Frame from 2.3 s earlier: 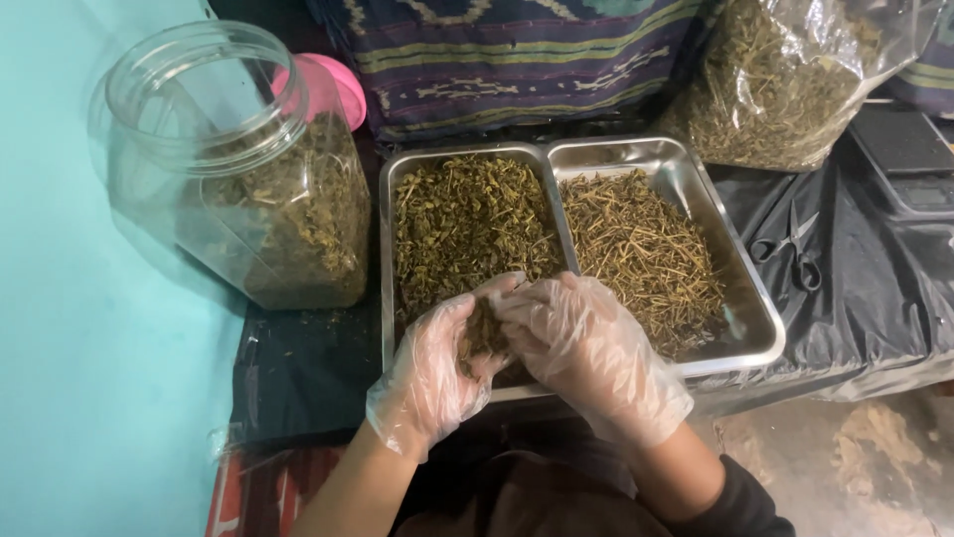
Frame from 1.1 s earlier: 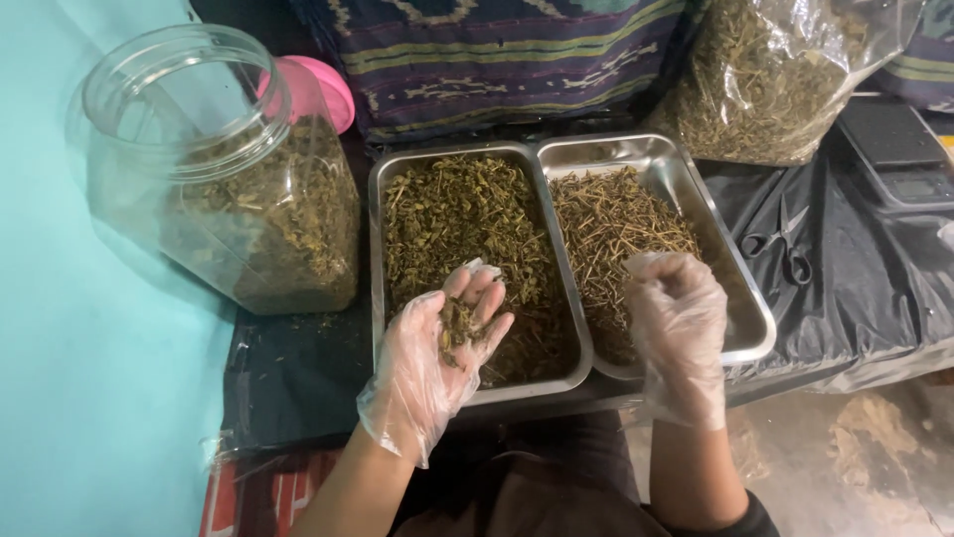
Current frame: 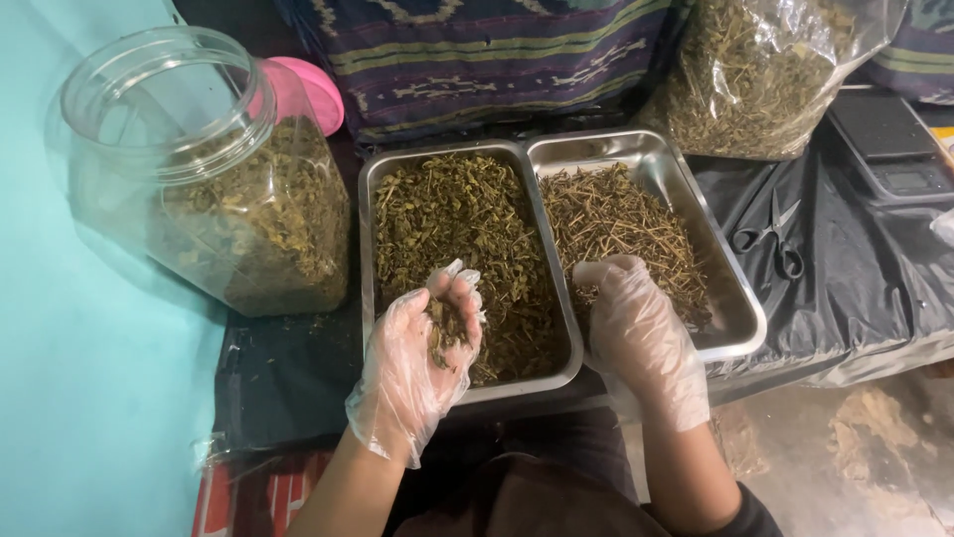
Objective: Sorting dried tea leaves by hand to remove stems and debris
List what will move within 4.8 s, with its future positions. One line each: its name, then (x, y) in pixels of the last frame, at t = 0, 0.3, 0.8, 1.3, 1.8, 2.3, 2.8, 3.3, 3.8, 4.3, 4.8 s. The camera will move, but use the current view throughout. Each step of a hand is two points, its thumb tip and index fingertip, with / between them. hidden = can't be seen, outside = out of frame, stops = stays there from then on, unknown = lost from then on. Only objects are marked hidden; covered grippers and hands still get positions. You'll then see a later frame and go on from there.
left hand: (427, 292)/(447, 278) (428, 292)/(445, 277) (427, 292)/(444, 280) (425, 290)/(443, 278) (422, 293)/(442, 279) (421, 288)/(457, 265) (423, 286)/(472, 280) (429, 285)/(480, 289) (422, 278)/(482, 272) (412, 281)/(437, 266) (90, 180)/(117, 151)
right hand: (603, 297)/(570, 283) (614, 273)/(596, 257) (619, 267)/(628, 245) (585, 266)/(568, 237) (572, 210)/(562, 223) (577, 236)/(593, 243) (529, 285)/(529, 276) (458, 297)/(465, 286) (515, 316)/(515, 311) (533, 332)/(526, 334) (533, 332)/(525, 320)

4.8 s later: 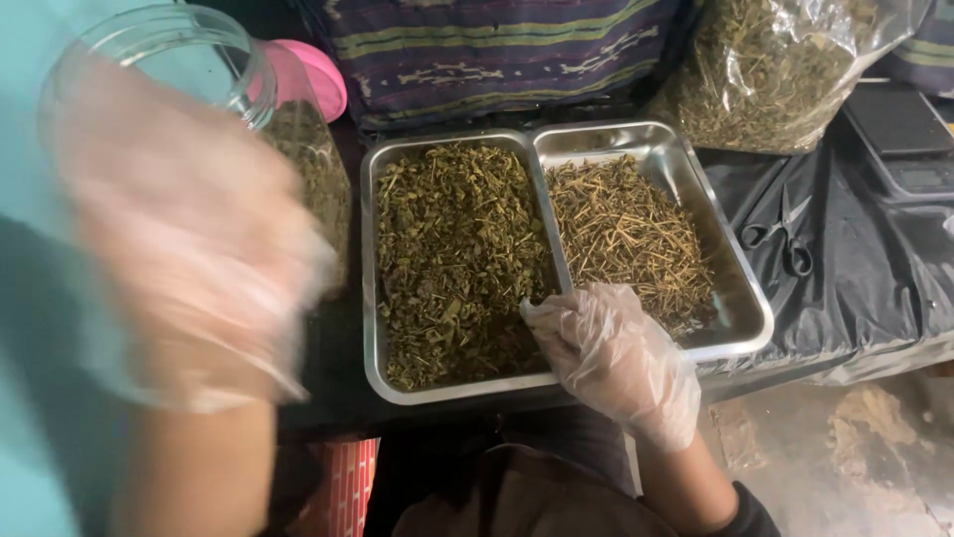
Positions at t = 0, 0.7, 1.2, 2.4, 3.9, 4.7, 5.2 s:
left hand: (82, 168)/(110, 138) (224, 148)/(236, 193) (407, 238)/(413, 270) (419, 284)/(430, 278) (434, 291)/(432, 289) (438, 289)/(435, 288) (457, 289)/(462, 280)
right hand: (538, 329)/(530, 316) (537, 334)/(540, 338) (537, 330)/(535, 335) (543, 328)/(536, 328) (539, 334)/(530, 316) stops

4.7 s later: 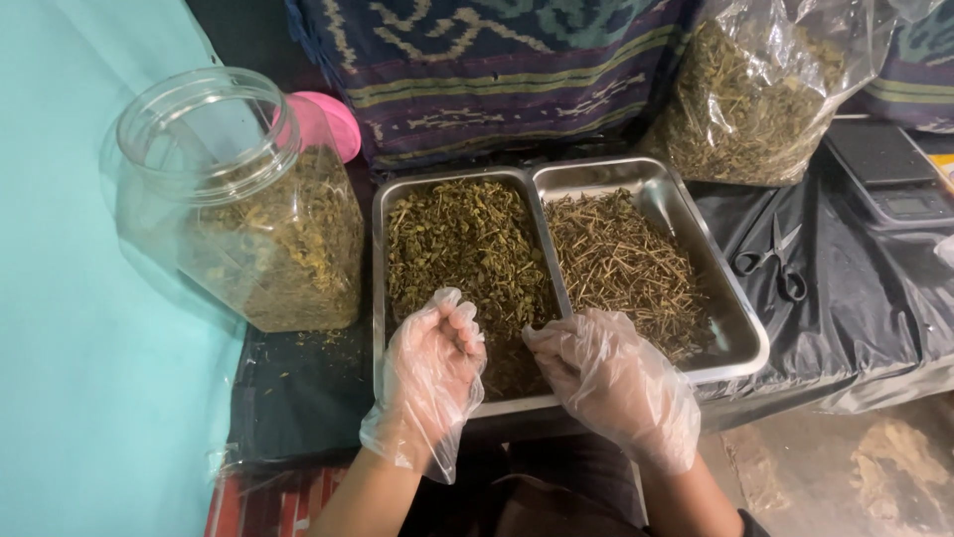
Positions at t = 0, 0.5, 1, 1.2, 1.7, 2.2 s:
left hand: (444, 311)/(442, 309) (463, 311)/(467, 302) (232, 113)/(232, 113) (175, 87)/(194, 76) (374, 194)/(385, 168) (524, 354)/(530, 332)

